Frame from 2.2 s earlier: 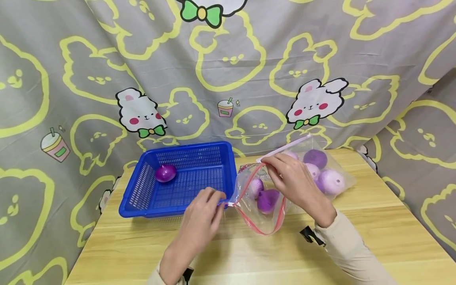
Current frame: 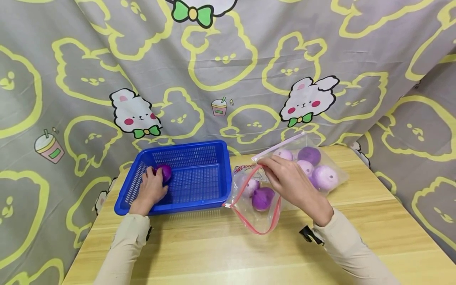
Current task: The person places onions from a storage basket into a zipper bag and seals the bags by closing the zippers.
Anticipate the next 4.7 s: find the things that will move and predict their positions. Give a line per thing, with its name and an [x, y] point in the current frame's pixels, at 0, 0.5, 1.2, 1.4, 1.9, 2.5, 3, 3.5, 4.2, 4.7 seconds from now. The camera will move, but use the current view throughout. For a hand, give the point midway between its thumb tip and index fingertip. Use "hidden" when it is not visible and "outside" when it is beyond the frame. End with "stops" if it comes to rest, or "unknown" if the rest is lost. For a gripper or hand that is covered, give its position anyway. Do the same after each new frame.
dark purple onion: [163, 173] [165, 176] [165, 182] [169, 180] [176, 176] [185, 178] [211, 184] [240, 199] [258, 202] [254, 207]
left hand: [163, 177] [162, 178] [165, 182] [168, 179] [176, 178] [187, 183] [212, 193] [243, 211] [261, 211] [258, 213]

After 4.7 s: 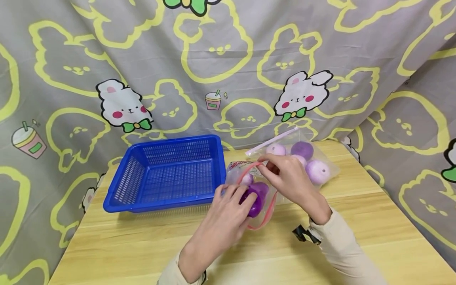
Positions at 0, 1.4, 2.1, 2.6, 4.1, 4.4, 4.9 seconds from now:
dark purple onion: [250, 203] [252, 200] [261, 199] [242, 227] hidden hidden hidden
clear bag with red zipper: [253, 193] [259, 193] [266, 188] [270, 213] [264, 213] [271, 217] [272, 220]
left hand: [255, 209] [236, 196] [233, 188] [223, 186] [234, 195] [238, 206] [238, 214]
right hand: [259, 165] [281, 180] [295, 162] [296, 163] [238, 198] [240, 205] [244, 211]

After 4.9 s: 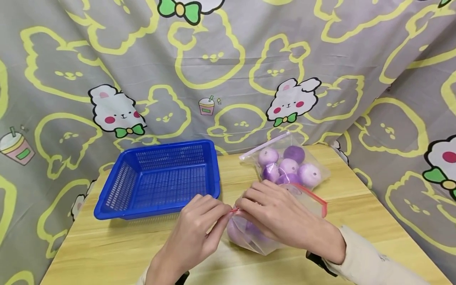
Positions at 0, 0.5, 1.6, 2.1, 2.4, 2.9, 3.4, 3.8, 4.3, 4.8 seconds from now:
left hand: [232, 216] [226, 216] [226, 223] [228, 225] [225, 224] [220, 224] [218, 223] [216, 225] [212, 226] [206, 221]
right hand: [238, 213] [239, 210] [252, 211] [263, 210] [269, 210] [273, 203] [280, 200] [288, 197] [298, 194] [309, 190]

